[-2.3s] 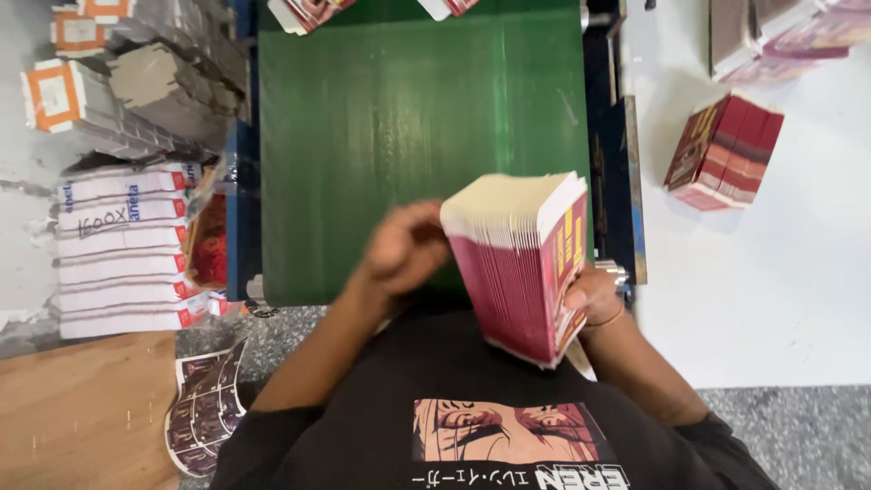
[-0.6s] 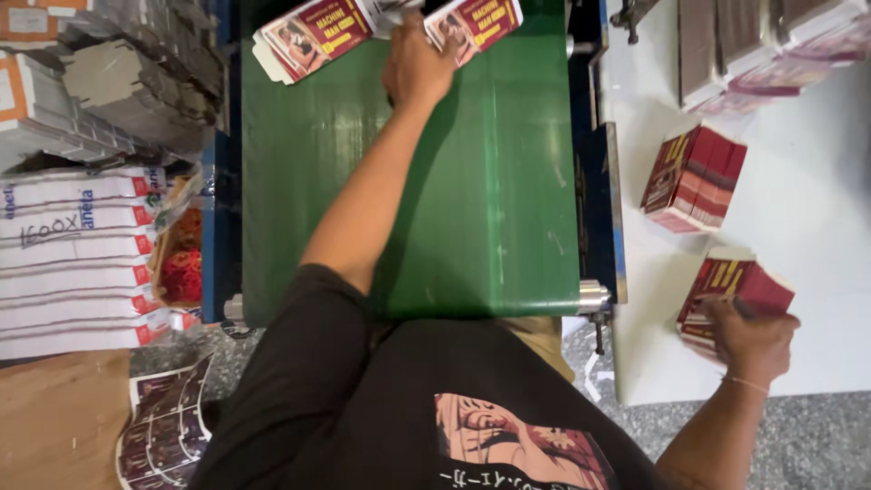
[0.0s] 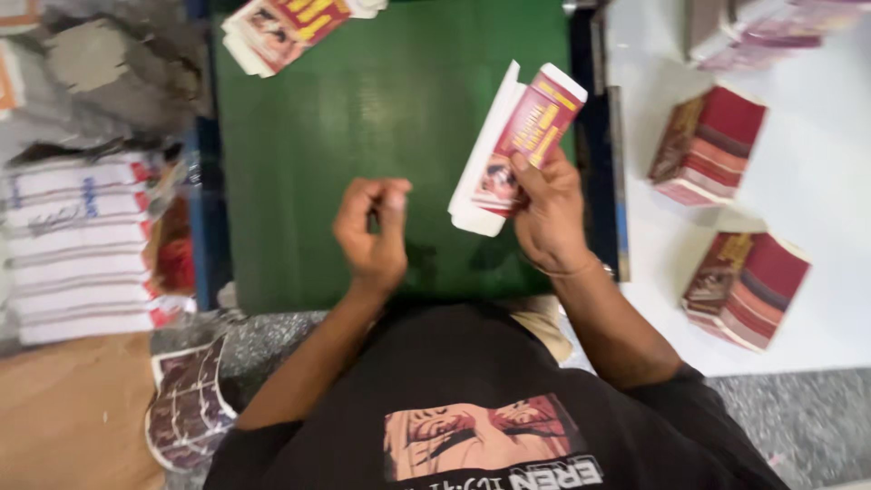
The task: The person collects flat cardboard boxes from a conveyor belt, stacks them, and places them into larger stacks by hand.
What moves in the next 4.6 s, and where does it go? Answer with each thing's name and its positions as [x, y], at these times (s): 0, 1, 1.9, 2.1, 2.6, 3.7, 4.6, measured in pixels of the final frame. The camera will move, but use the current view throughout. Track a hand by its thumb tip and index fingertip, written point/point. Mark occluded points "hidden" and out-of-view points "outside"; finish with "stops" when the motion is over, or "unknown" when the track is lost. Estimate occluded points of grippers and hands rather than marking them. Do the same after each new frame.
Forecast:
stack of flat maroon cartons: [520, 146] [488, 180] [488, 158] [455, 166] [449, 186] [478, 148] [436, 184]
left hand: [413, 191]/[413, 187] [266, 24]/[244, 22] [416, 183]/[424, 174] [407, 166]/[403, 176] [423, 185]/[420, 201] [343, 78]/[328, 76] [393, 219]/[383, 186]
right hand: [516, 156]/[514, 136] [469, 225]/[473, 211] [463, 197]/[468, 180] [451, 209]/[450, 195] [433, 235]/[434, 227] [476, 172]/[484, 157] [429, 200]/[428, 198]

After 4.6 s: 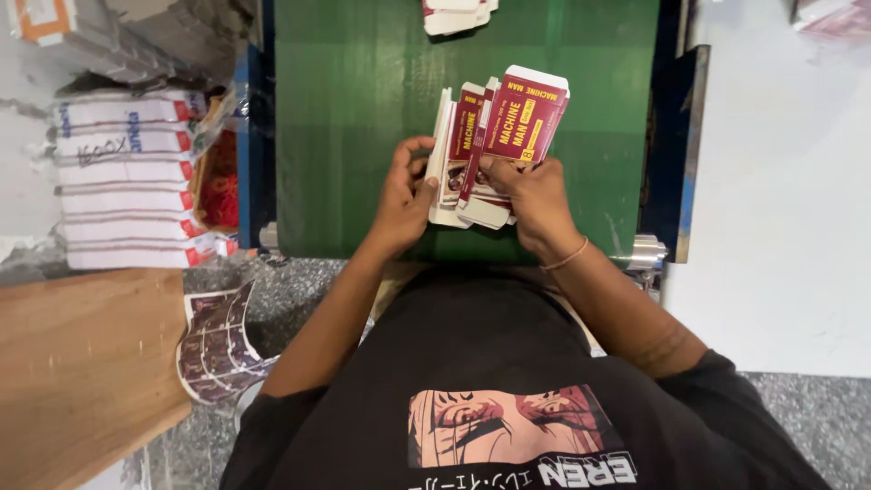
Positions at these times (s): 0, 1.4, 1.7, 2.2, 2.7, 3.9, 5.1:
stack of flat maroon cartons: [504, 143] [478, 161] [495, 157] [487, 162] [501, 153] [510, 159] [507, 169]
left hand: [439, 176]/[433, 138] [459, 176]/[456, 176] [465, 172]/[458, 172] [442, 172]/[468, 182] [452, 167]/[463, 167] [445, 177]/[437, 139] [474, 178]/[474, 184]
right hand: [485, 160]/[483, 157] [476, 188]/[535, 148] [476, 184]/[504, 166] [493, 176]/[497, 154] [528, 164]/[517, 173] [492, 168]/[502, 155] [487, 197]/[505, 169]

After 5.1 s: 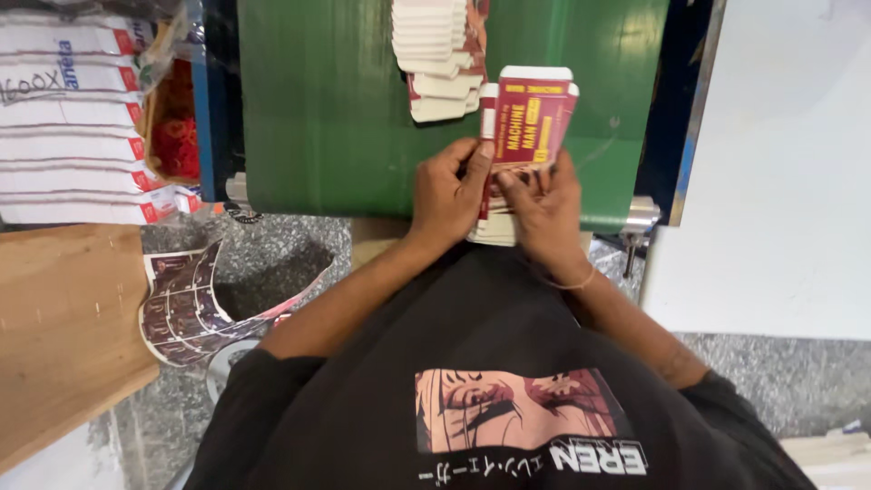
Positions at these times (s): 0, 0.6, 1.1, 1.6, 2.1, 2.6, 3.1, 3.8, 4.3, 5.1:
stack of flat maroon cartons: [525, 140] [550, 107] [475, 107] [450, 55] outside [471, 56] outside outside outside outside
left hand: [488, 150]/[487, 156] [462, 99]/[354, 38] [468, 95]/[427, 74] [452, 87]/[448, 68] outside [461, 139]/[422, 63] [570, 8]/outside outside outside outside
right hand: [503, 171]/[524, 141] [537, 125]/[558, 94] [475, 101]/[477, 87] [484, 81]/[486, 75] outside [468, 95]/[499, 9] outside [565, 22]/outside outside outside

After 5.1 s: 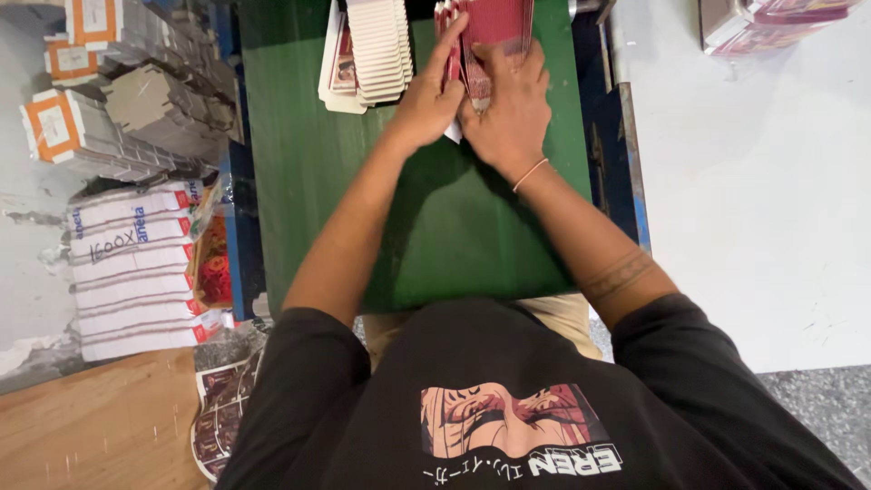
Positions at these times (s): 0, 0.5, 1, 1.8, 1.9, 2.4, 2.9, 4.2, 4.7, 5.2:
stack of flat maroon cartons: [486, 52] [481, 53] [485, 52] [542, 129] [540, 140] [536, 145] [529, 206] [505, 189] [757, 182] [814, 232]
stack of flat maroon cartons: [367, 52] [367, 52] [367, 52] [367, 52] [367, 52] [367, 52] [367, 52] [367, 52] [367, 52] [395, 158]
left hand: [457, 83]/[457, 16] [442, 95]/[409, 21] [485, 49]/outside [218, 236]/[225, 236] [177, 275]/[179, 266] [215, 255]/[217, 260] [306, 232]/[306, 227] [488, 281]/[470, 263] [339, 211]/[330, 196] [344, 198]/[331, 187]
right hand: [462, 101]/[478, 46] [472, 100]/[487, 49] [460, 134]/[492, 18] [517, 167]/[512, 154] [521, 180]/[524, 173] [509, 178]/[554, 125] [516, 256]/[505, 190] [525, 197]/[501, 194] [769, 169]/[750, 165] [598, 193]/[595, 174]

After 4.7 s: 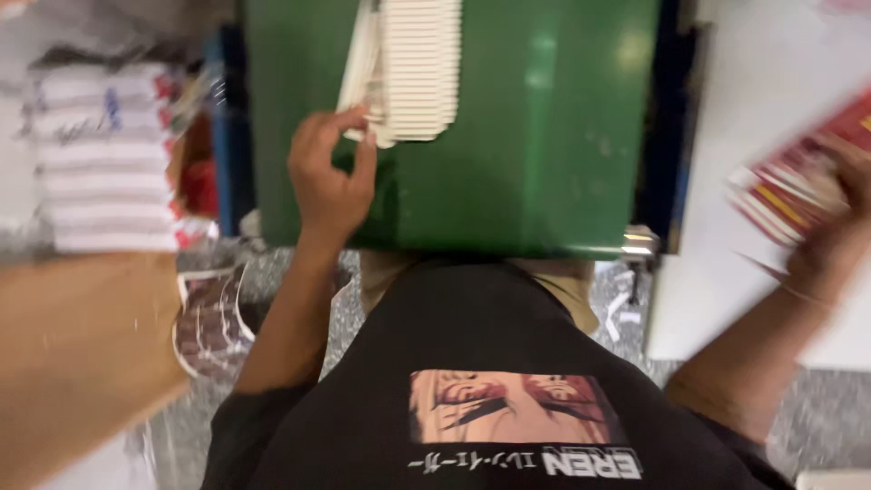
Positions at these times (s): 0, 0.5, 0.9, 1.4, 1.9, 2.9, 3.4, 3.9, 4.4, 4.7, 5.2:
stack of flat maroon cartons: [806, 177] [833, 237] [833, 237] [833, 237] [833, 237] [833, 237] [833, 237] hidden hidden hidden hidden
stack of flat maroon cartons: [404, 71] [424, 79] [427, 80] [426, 86] [426, 100] outside outside outside [604, 94] [606, 109] [611, 126]
left hand: [367, 134]/[360, 114] [365, 117]/[351, 101] [380, 106]/[388, 118] [376, 114]/[375, 112] [389, 134]/[408, 121] outside [578, 41]/outside outside [182, 161]/[178, 155] [220, 193]/[222, 190] [188, 177]/[183, 176]
right hand: [845, 169]/[822, 160] [658, 163]/[655, 140] [457, 102]/[453, 123] [470, 107]/[452, 110] [451, 135]/[444, 128] outside [586, 41]/outside outside [601, 127]/[595, 118] [587, 133]/[606, 138] [596, 154]/[608, 145]

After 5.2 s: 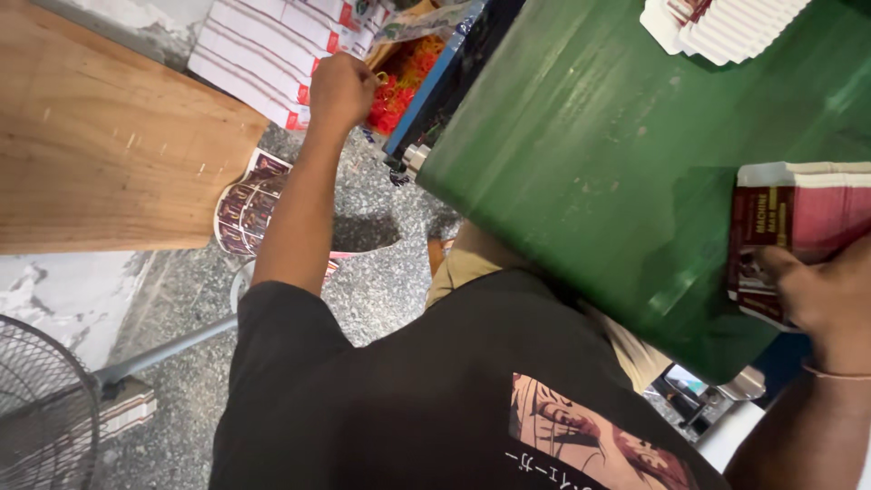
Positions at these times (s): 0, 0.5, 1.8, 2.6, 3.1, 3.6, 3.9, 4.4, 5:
stack of flat maroon cartons: [797, 238] [629, 248] [688, 247] [831, 380] outside stops
row of overlapping flat cartons: [719, 27] [719, 27] [719, 27] [719, 27] [696, 81] [683, 94] [675, 92] [743, 61] [757, 51]
small rubber band: [380, 79] hidden [772, 296] hidden hidden hidden hidden hidden hidden
left hand: [374, 79]/[370, 76] [647, 209]/[657, 211] [684, 339]/[716, 319] [600, 65]/[598, 35] [621, 69]/[613, 73] [634, 96]/[631, 87] [624, 101]/[637, 97] [691, 48]/[694, 29] [717, 43]/[718, 7]
right hand: [764, 255]/[779, 254] [689, 307]/[697, 247] [747, 283]/[709, 258] unknown

